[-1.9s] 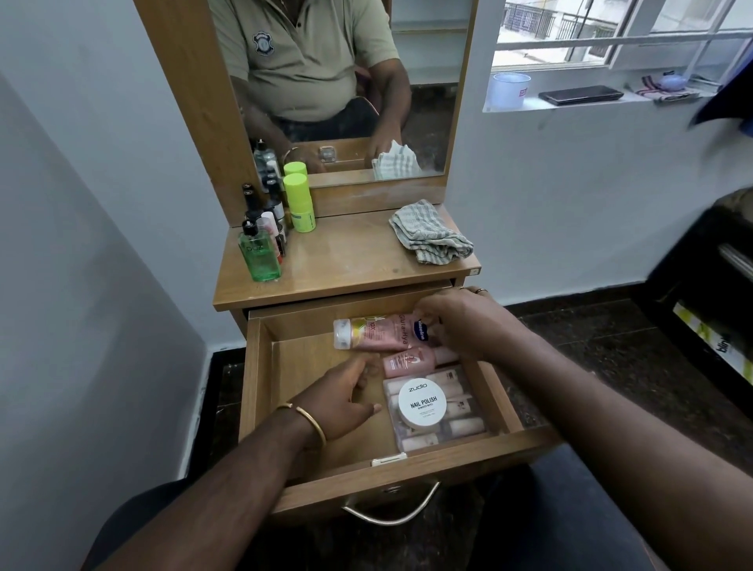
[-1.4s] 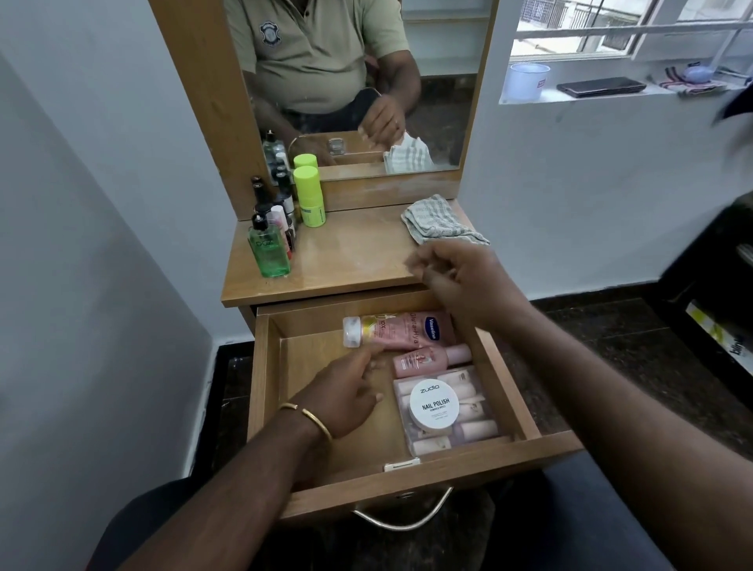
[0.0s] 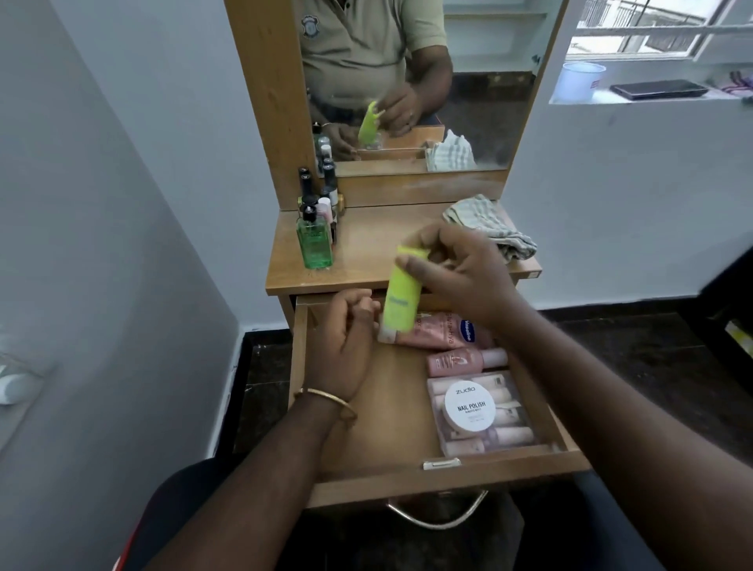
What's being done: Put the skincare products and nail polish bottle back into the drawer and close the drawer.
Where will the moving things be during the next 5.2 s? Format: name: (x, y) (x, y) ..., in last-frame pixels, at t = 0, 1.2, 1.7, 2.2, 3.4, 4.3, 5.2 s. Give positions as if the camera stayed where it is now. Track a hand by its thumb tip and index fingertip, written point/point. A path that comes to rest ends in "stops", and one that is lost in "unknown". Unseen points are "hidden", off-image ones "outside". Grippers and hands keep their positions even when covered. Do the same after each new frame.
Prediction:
lime green roll-on bottle: (404, 290) (430, 432) (422, 423) stops
clear green bottle with black cap: (314, 240) (314, 240) (314, 240) (313, 239) (393, 427) (395, 435) (394, 429)
pink lip balm with red end: (326, 217) (326, 217) (326, 217) (326, 217) (326, 217) (325, 226) (391, 357)
left hand: (367, 300)/(374, 296) (415, 354)/(415, 388) (380, 307)/(378, 297) (325, 244)/(307, 204) (401, 410)/(391, 389) (408, 394)/(386, 345) (380, 379)/(375, 342)
right hand: (401, 262)/(411, 254) (409, 398)/(415, 390) (384, 303)/(380, 281) (346, 222)/(327, 177) (345, 252)/(348, 193) (324, 231)/(324, 212) (411, 368)/(405, 358)

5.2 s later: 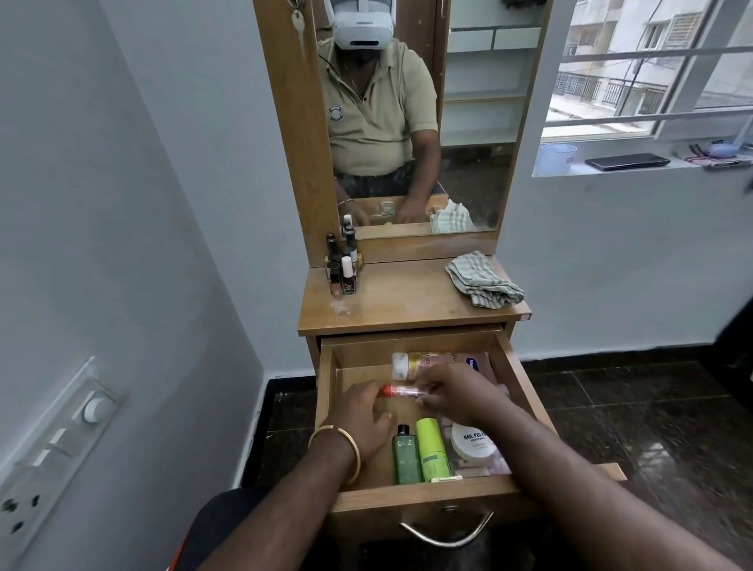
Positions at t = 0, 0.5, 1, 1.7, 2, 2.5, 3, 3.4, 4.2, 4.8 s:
pink lip balm with red end: (402, 391) (411, 408) stops
white-capped nail polish bottle: (348, 274) (348, 274) (348, 274) (348, 274) (348, 276) (359, 313) (356, 459) (349, 474) stops
dark nail polish bottle with black cap: (335, 278) (335, 278) (335, 278) (334, 278) (333, 278) (338, 320) hidden hidden (331, 478) (331, 478)
left hand: (393, 408)/(388, 377) (398, 429)/(401, 392) (390, 410)/(393, 373) (330, 285)/(329, 255) (330, 295)/(328, 279) (339, 317)/(345, 308) (333, 472)/(344, 467) (328, 474)/(338, 467) (340, 404)/(350, 373) (339, 276)/(330, 250)
right hand: (420, 400)/(415, 391) (426, 404)/(423, 398) (423, 392)/(420, 384) (355, 284)/(354, 241) (349, 278)/(345, 255) (356, 310)/(352, 300) (357, 469)/(356, 455) (349, 480)/(350, 476) (350, 463)/(349, 429) (357, 277)/(345, 236)

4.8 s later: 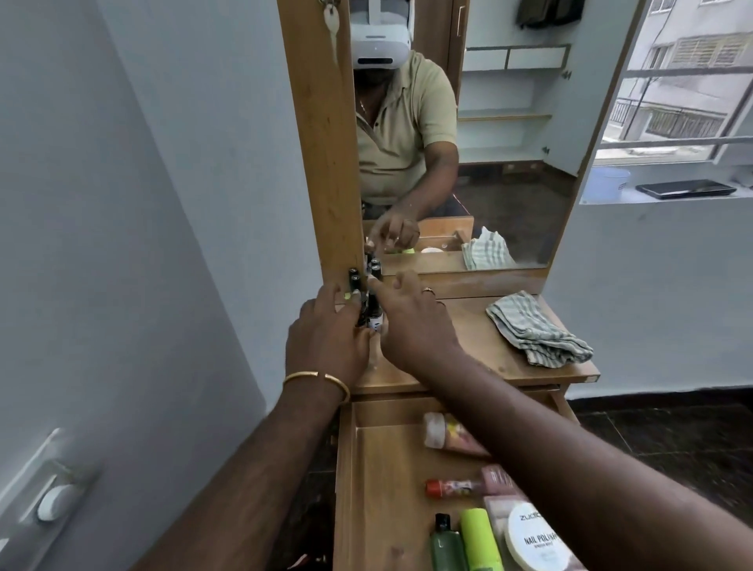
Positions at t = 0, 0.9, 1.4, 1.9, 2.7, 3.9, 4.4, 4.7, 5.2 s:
brown nail polish bottle with black cap: (359, 316) (374, 445) (366, 561) (364, 567) outside stops
black-capped nail polish bottle with white label: (374, 313) (402, 454) (386, 561) outside stops
glittery nail polish bottle with black cap: hidden (357, 311) (357, 311) (357, 311) (357, 311) (367, 438) (365, 539) (365, 539) (365, 550)
silvery nail polish bottle with black cap: hidden (377, 304) (377, 304) (377, 304) (377, 304) (406, 451) (388, 544) stops
left hand: (366, 325)/(355, 293) (385, 454)/(383, 435) (365, 569)/(376, 543) outside/(371, 569) (354, 333)/(354, 290) (373, 447)/(381, 427) (372, 550)/(389, 526) (379, 547)/(387, 521) (375, 549)/(382, 530)
right hand: (387, 326)/(374, 275) (405, 448)/(409, 437) (388, 570)/(390, 570) outside (379, 324)/(388, 273) (403, 458)/(400, 401) (400, 553)/(375, 495) (394, 556)/(366, 498) (404, 559)/(377, 504)

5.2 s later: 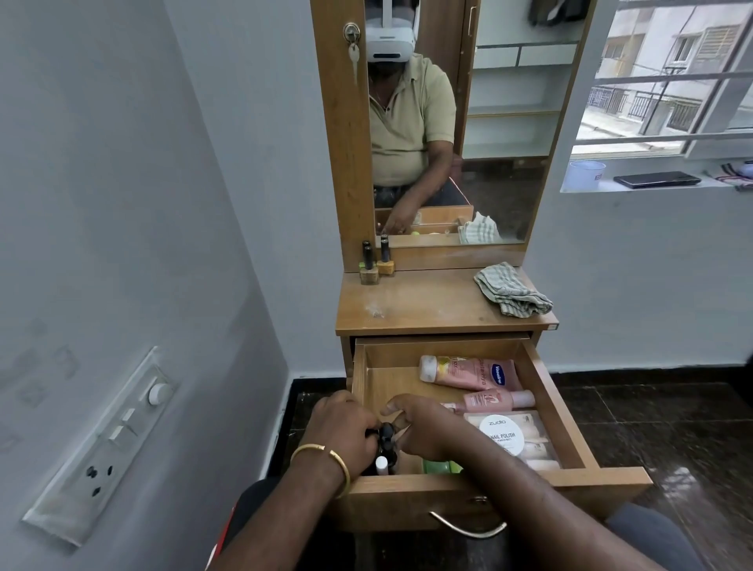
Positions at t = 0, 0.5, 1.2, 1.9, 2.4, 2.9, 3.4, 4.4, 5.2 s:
beige nail polish bottle: (369, 270) (369, 270) (362, 276) (372, 412) stops
orange nail polish bottle: (386, 260) (386, 260) (386, 260) (386, 260) (386, 260) (384, 262) (381, 290) (373, 405) (374, 401)
left hand: (380, 429)/(385, 421) (354, 318)/(351, 312) (340, 305)/(338, 296) (340, 313)/(335, 301) stops
right hand: (401, 445)/(382, 411) (386, 321)/(385, 298) (360, 268)/(362, 257) (368, 404)/(366, 396) (360, 384)/(366, 384) (377, 269)/(382, 235) (382, 278)/(384, 270) (367, 390)/(370, 394) (362, 260)/(367, 252)

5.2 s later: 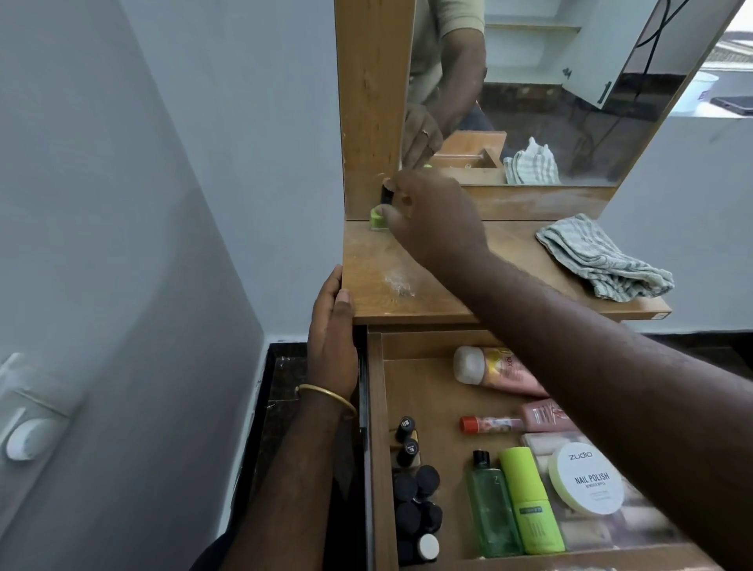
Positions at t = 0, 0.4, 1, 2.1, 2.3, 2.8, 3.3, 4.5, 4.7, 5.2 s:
pink lip balm with red end: (489, 424) (489, 424) (489, 424) (489, 424) (489, 424) (489, 424) (503, 426) hidden hidden (542, 515)
green nail polish bottle: (381, 212) (403, 270) (402, 412) (404, 411) (404, 411) (404, 411) (404, 411) (404, 411) hidden hidden
round white nail polish remover tub: (586, 478) (586, 478) (586, 478) (586, 478) (586, 478) (586, 478) (586, 478) (591, 496) (603, 502) hidden
wooden drawer with metal handle: (527, 465) (527, 465) (527, 465) (527, 465) (527, 465) (527, 465) (527, 465) (527, 465) (527, 465) (574, 513)
left hand: (344, 289)/(340, 263) (343, 291)/(340, 264) (341, 293)/(338, 266) (343, 293)/(339, 266) (350, 292)/(332, 263) (538, 414)/(543, 397) (518, 441)/(525, 421) (512, 435)/(515, 428) (525, 450)/(521, 443) outside/(570, 417)
right hand: (381, 203)/(388, 191) (416, 256)/(417, 237) (411, 408)/(407, 394) (431, 396)/(421, 398) (486, 359)/(477, 352) (588, 403)/(564, 387) (591, 405)/(560, 388) (572, 479)/(567, 455) (604, 514)/(595, 475) outside/(609, 474)

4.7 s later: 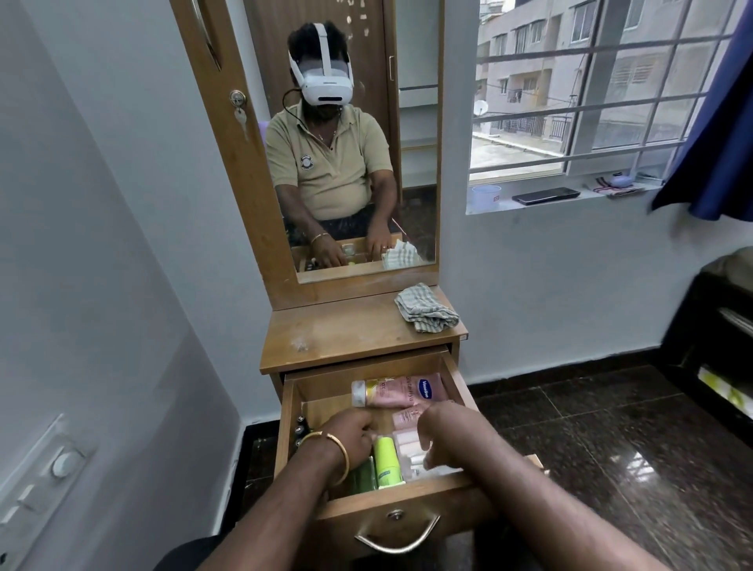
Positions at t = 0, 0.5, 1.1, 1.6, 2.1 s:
wooden drawer with metal handle: (384, 445) (383, 453) (375, 412) (366, 368) (365, 364)
left hand: (373, 431)/(377, 430) (369, 512)/(373, 395) (360, 455)/(351, 358) (353, 373)/(334, 321) (347, 362)/(336, 315)
right hand: (425, 464)/(424, 443) (418, 476)/(409, 429) (411, 441)/(391, 380) (387, 368)/(384, 307) (394, 369)/(390, 305)

